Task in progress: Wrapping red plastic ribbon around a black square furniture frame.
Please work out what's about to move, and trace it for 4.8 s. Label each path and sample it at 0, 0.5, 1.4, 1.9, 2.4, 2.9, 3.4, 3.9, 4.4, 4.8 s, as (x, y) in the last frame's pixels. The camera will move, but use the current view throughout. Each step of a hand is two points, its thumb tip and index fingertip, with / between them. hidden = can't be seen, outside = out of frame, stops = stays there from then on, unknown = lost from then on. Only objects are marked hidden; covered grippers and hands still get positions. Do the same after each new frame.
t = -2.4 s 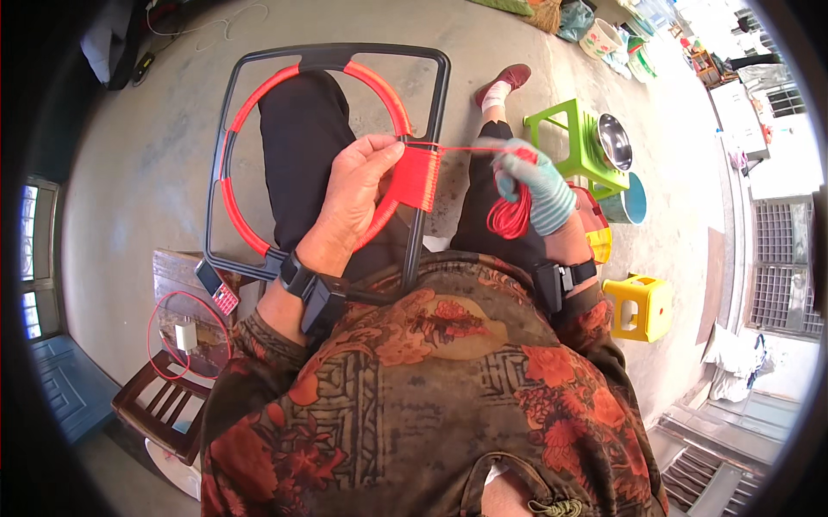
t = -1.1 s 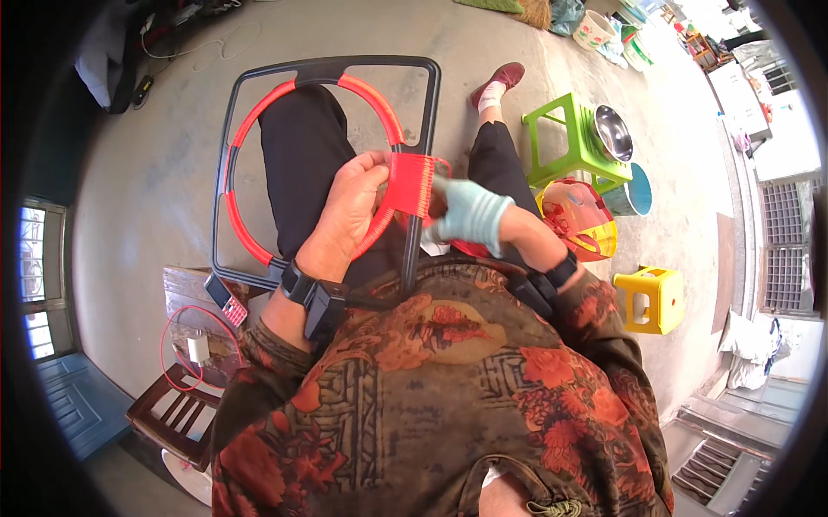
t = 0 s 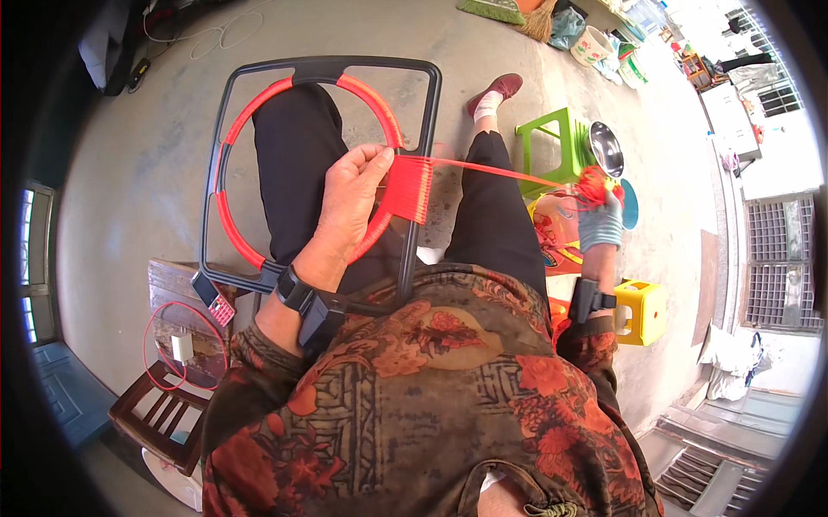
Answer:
bundle of red plastic ribbon: (594, 189) (457, 213) (518, 188) (376, 133) (365, 135) (362, 134) (476, 139) (488, 201) (481, 187) (473, 194)
left hand: (389, 153)/(395, 156) (392, 152)/(398, 158) (404, 151)/(424, 163) (377, 156)/(383, 145) (386, 160)/(393, 146) (377, 156)/(382, 145) (384, 155)/(395, 148) (395, 158)/(402, 150) (405, 166)/(401, 162) (403, 169)/(394, 162)
right hand: (603, 188)/(594, 179) (451, 174)/(439, 190) (500, 148)/(503, 159) (453, 138)/(456, 129) (436, 171)/(419, 165) (519, 122)/(509, 121) (503, 140)/(491, 134) (475, 175)/(466, 172) (466, 149)/(461, 174) (448, 155)/(452, 171)

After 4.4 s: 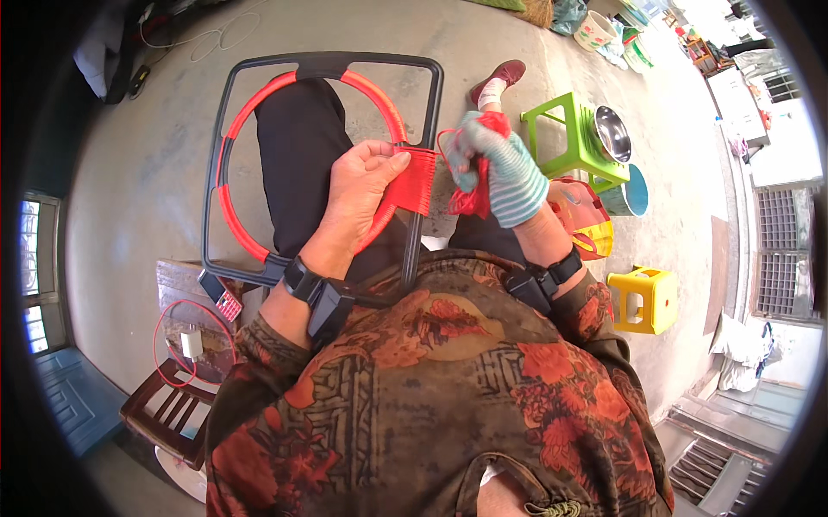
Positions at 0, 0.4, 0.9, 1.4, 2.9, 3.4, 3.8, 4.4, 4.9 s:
bundle of red plastic ribbon: (480, 171) (474, 180) (467, 187) (468, 186) (448, 197) (413, 134) (584, 181) (457, 200) (500, 176)
left hand: (403, 154)/(400, 150) (402, 157)/(393, 151) (404, 160)/(393, 151) (402, 161)/(392, 154) (396, 163)/(401, 154) (373, 141)/(372, 129) (383, 140)/(393, 142) (385, 141)/(393, 144) (414, 155)/(426, 158)
right hand: (463, 133)/(460, 158) (447, 141)/(452, 157) (433, 150)/(446, 169) (432, 150)/(445, 171) (415, 173)/(419, 133) (417, 142)/(418, 118) (595, 160)/(586, 161) (456, 155)/(439, 175) (530, 127)/(526, 149)

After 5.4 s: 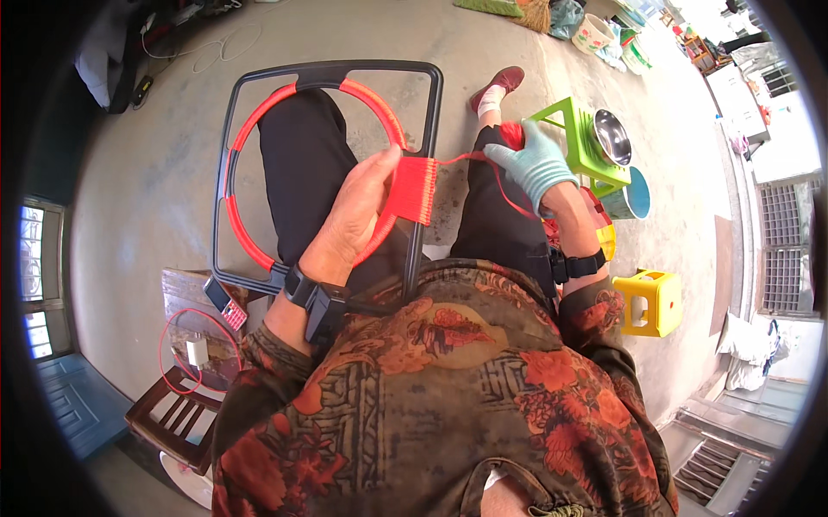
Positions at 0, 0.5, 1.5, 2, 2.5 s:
bundle of red plastic ribbon: (515, 142) (371, 135) (561, 166) (482, 167) (591, 203)
left hand: (397, 148)/(419, 156) (382, 156)/(384, 144) (391, 155)/(398, 154) (398, 159)/(399, 158) (407, 158)/(417, 160)
right hand: (490, 141)/(504, 145) (451, 131)/(447, 131) (586, 148)/(566, 137) (460, 157)/(456, 167) (623, 177)/(619, 184)

